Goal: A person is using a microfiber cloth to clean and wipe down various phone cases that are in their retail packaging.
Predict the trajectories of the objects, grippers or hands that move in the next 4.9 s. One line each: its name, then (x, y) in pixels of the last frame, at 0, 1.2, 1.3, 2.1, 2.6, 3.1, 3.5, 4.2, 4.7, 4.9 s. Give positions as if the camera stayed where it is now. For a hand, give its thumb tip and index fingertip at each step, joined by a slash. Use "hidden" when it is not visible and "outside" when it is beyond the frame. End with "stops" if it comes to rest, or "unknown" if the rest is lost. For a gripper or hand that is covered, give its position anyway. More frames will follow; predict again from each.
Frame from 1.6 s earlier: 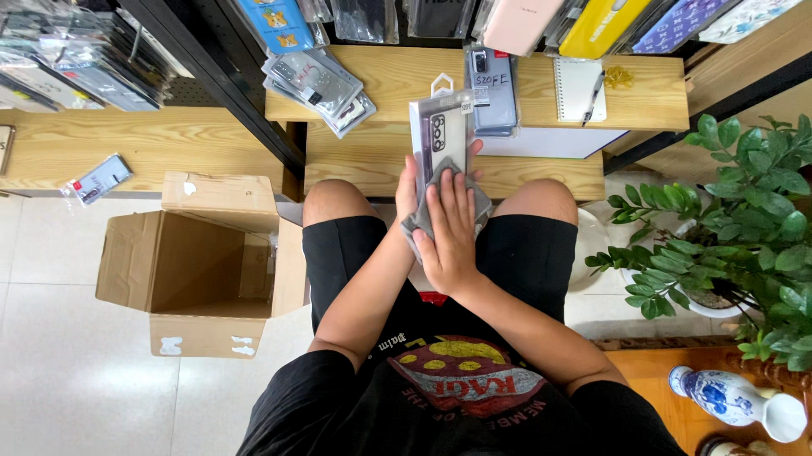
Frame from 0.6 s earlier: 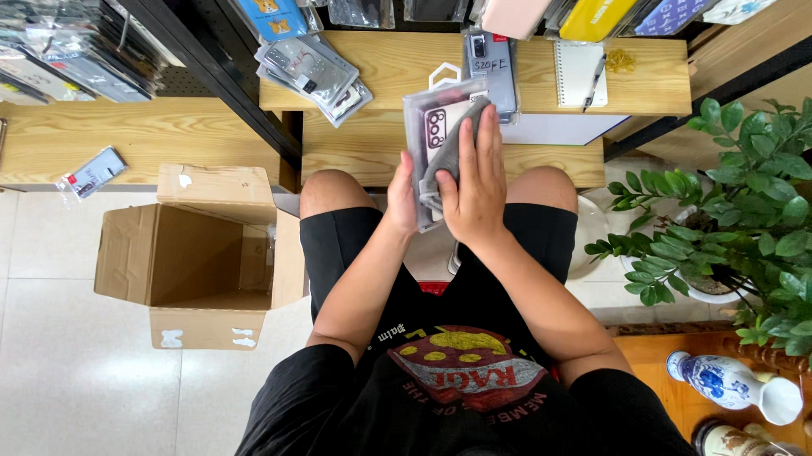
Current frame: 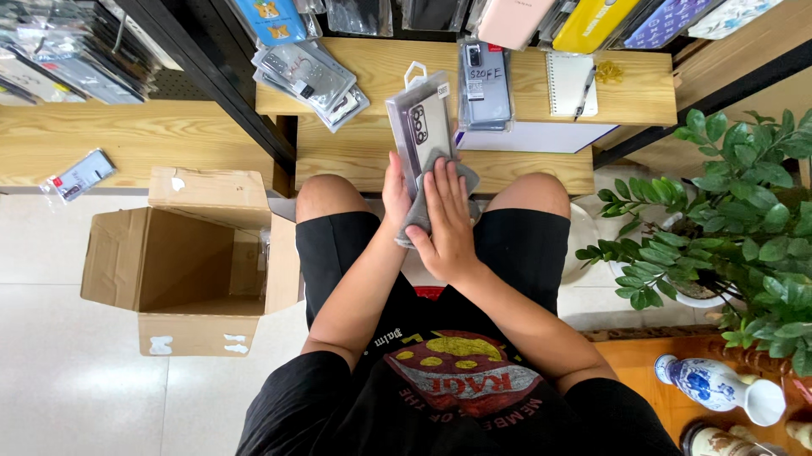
boxed clear phone case with purple trim: (429, 146) (412, 150) (410, 145) (379, 148) (448, 187) (444, 165) (386, 130) (400, 136) (381, 148) (398, 151)
gray microfiber cloth: (436, 203) (422, 218) (419, 225) (511, 181) (506, 197) (465, 194) (454, 201) (450, 195) (468, 185) (408, 202)
left hand: (389, 149)/(441, 131) (410, 176)/(398, 122) (405, 165)/(396, 119) (325, 144)/(390, 94) (430, 173)/(444, 151) (407, 159)/(430, 137) (352, 131)/(362, 105) (356, 139)/(375, 117) (330, 141)/(377, 112) (340, 151)/(397, 122)
right hand: (409, 222)/(427, 175) (422, 195)/(427, 156) (418, 210)/(424, 168) (569, 164)/(529, 141) (545, 158)/(491, 142) (476, 163)/(487, 130) (483, 178)/(480, 164) (457, 171)/(459, 141) (475, 207)/(482, 167) (401, 233)/(397, 198)

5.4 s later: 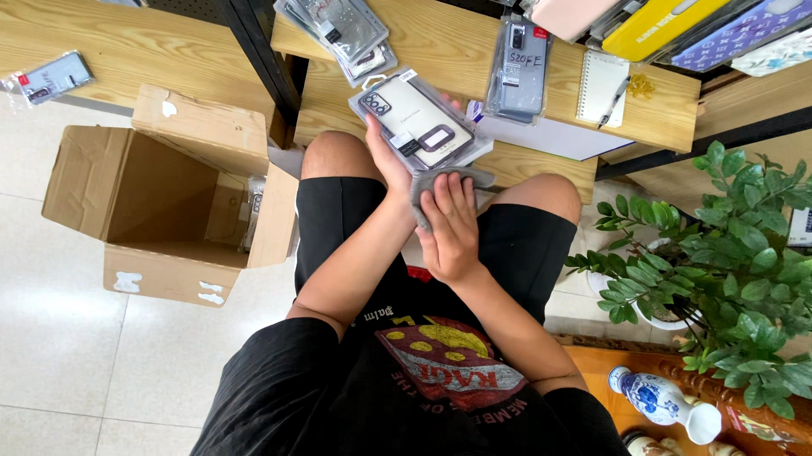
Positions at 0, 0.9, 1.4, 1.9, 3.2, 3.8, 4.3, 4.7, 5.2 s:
boxed clear phone case with purple trim: (420, 127) (498, 156) (497, 173) (492, 162) (445, 121) (464, 126) (466, 121) (453, 159) (464, 168)
gray microfiber cloth: (441, 193) (570, 151) (543, 140) (537, 145) (502, 130) (513, 166) (519, 172) (516, 180) (505, 183)
left hand: (366, 117)/(428, 92) (481, 224)/(502, 131) (499, 220)/(508, 144) (497, 189)/(498, 128) (485, 144)/(478, 113) (487, 156)/(470, 104) (483, 154)/(468, 95) (421, 166)/(490, 122) (438, 182)/(485, 130)
right hand: (425, 223)/(430, 189) (604, 170)/(608, 125) (563, 153)/(552, 108) (553, 161)/(548, 122) (504, 147)/(506, 114) (526, 175)/(526, 144) (539, 175)/(535, 144) (563, 153)/(516, 133) (538, 159)/(530, 139)

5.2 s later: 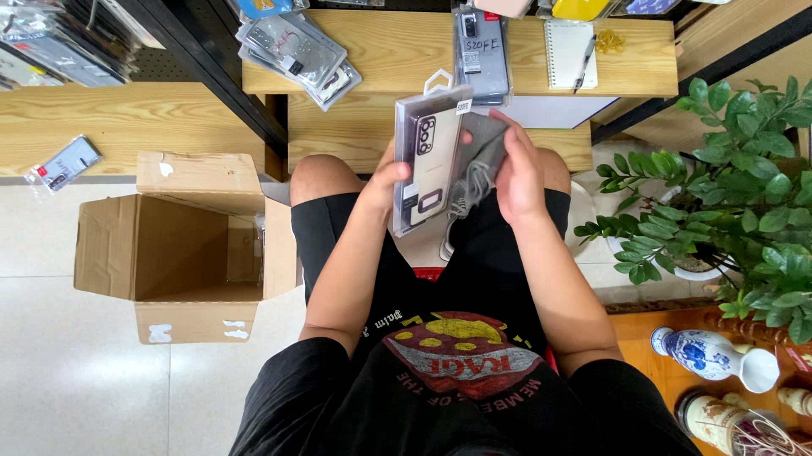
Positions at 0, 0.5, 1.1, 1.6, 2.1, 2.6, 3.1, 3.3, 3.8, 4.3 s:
boxed clear phone case with purple trim: (430, 160) (400, 136) (441, 143) (438, 142) (418, 157) (439, 164) (435, 145) (441, 159) (431, 142) (437, 170)
gray microfiber cloth: (478, 165) (494, 172) (504, 136) (478, 146) (491, 173) (449, 153) (441, 150) (443, 137) (431, 181) (458, 125)
left hand: (406, 178)/(444, 119) (359, 109)/(421, 95) (407, 128)/(425, 102) (425, 126)/(393, 89) (397, 145)/(421, 84) (437, 165)/(447, 99) (400, 142)/(431, 92) (413, 160)/(437, 104) (396, 113)/(440, 94) (405, 140)/(445, 104)
right hand: (503, 134)/(494, 117) (517, 155)/(515, 152) (535, 109)/(523, 114) (470, 151)/(479, 126) (526, 171)/(524, 161) (476, 175)/(447, 139) (418, 189)/(434, 138) (414, 168)/(433, 115) (408, 212)/(416, 164) (436, 167)/(446, 108)

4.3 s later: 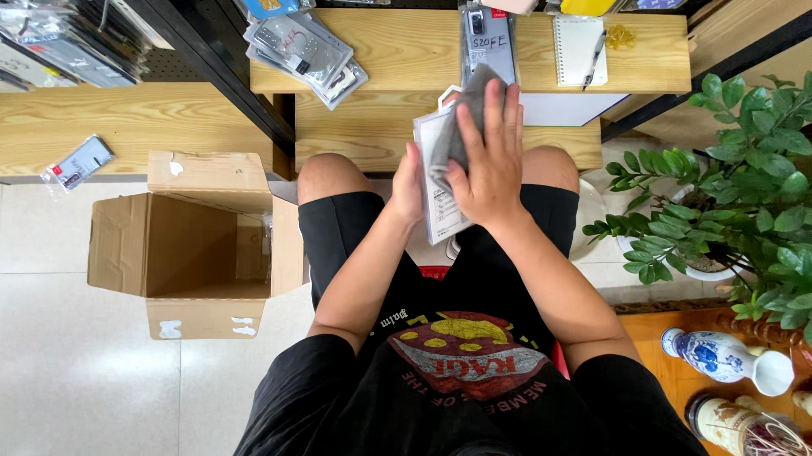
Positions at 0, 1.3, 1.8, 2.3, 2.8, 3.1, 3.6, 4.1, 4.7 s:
boxed clear phone case with purple trim: (445, 171) (446, 174) (423, 150) (428, 155) (398, 139) (397, 138) (407, 140) (437, 148) (428, 151)
gray microfiber cloth: (467, 127) (453, 143) (436, 201) (526, 136) (449, 180) (463, 182) (427, 209) (447, 178) (457, 167)
left hand: (413, 142)/(454, 105) (421, 129)/(433, 93) (362, 109)/(417, 86) (384, 127)/(426, 90) (342, 128)/(375, 78) (334, 134)/(362, 80) (387, 157)/(381, 102) (402, 146)/(421, 103) (377, 113)/(432, 89)
right hand: (445, 169)/(455, 109) (449, 161)/(448, 120) (414, 233)/(402, 202) (532, 149)/(530, 124) (447, 195)/(446, 162) (462, 186)/(466, 155) (430, 225)/(429, 188) (427, 211)/(425, 171) (437, 198)/(435, 159)

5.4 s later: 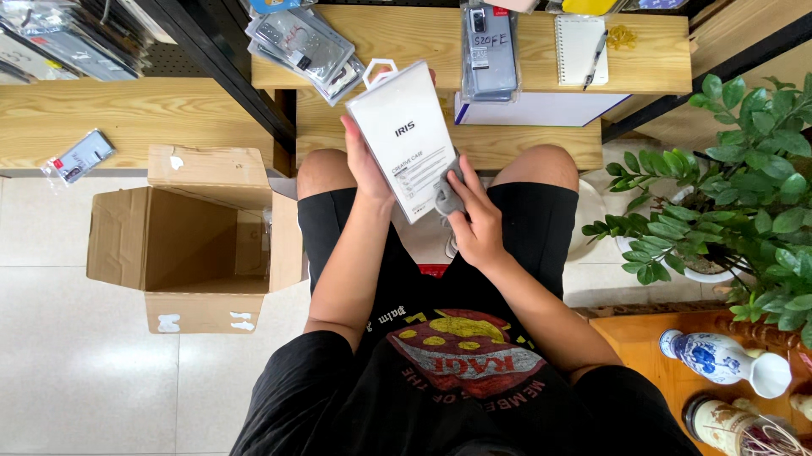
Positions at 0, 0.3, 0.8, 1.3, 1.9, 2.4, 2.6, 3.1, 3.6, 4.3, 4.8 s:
boxed clear phone case with purple trim: (406, 142) (402, 134) (422, 134) (402, 135) (445, 165) (414, 140) (395, 140) (437, 125) (453, 163) (427, 132) (436, 149)
gray microfiber cloth: (450, 194) (459, 207) (450, 225) (490, 190) (516, 175) (501, 164) (512, 163) (521, 153) (475, 133) (435, 191) (464, 103)
left hand: (335, 106)/(399, 73) (337, 111)/(377, 68) (428, 134)/(393, 82) (362, 146)/(429, 86) (422, 180)/(470, 132) (376, 172)/(443, 100) (351, 152)/(426, 90) (423, 185)/(438, 100) (427, 141)/(465, 102) (380, 104)/(443, 93) (405, 129)/(445, 113)
right hand: (452, 204)/(450, 174) (466, 191)/(467, 165) (454, 218)/(451, 199) (515, 160)/(498, 158) (532, 148)/(521, 132) (519, 166)/(523, 145) (532, 172)/(537, 151) (534, 172)/(548, 148) (434, 193)/(440, 144) (419, 233)/(403, 197) (440, 140)/(452, 94)

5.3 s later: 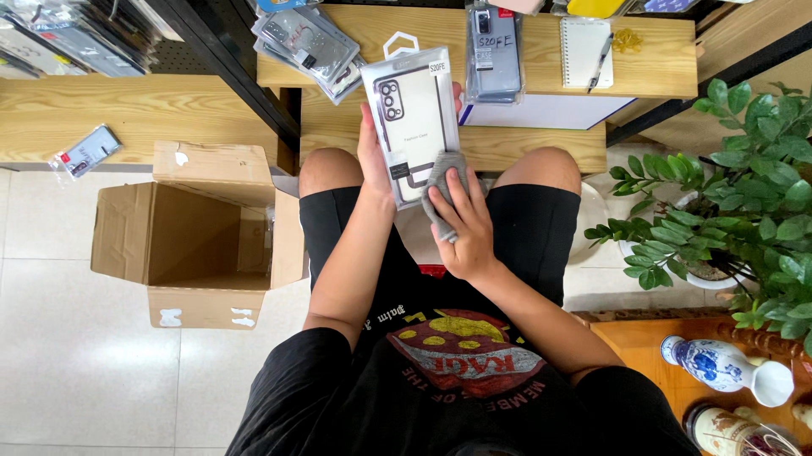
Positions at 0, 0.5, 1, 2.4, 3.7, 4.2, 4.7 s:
boxed clear phone case with purple trim: (414, 128) (437, 139) (442, 142) (430, 134) (425, 139) (446, 134) (494, 53)
gray microfiber cloth: (445, 190) (441, 189) (444, 172) (443, 223) (444, 223) (438, 223) (438, 213)
left hand: (365, 104)/(435, 81) (397, 106)/(458, 95) (393, 112)/(463, 103) (426, 132)/(420, 110) (370, 113)/(437, 105) (412, 103)/(434, 107) (464, 16)/(468, 42)
right hand: (433, 222)/(430, 189) (415, 221)/(400, 186) (415, 214)/(399, 179) (447, 213)/(441, 204) (448, 209)/(444, 204) (445, 208)/(440, 204) (444, 198)/(439, 194)

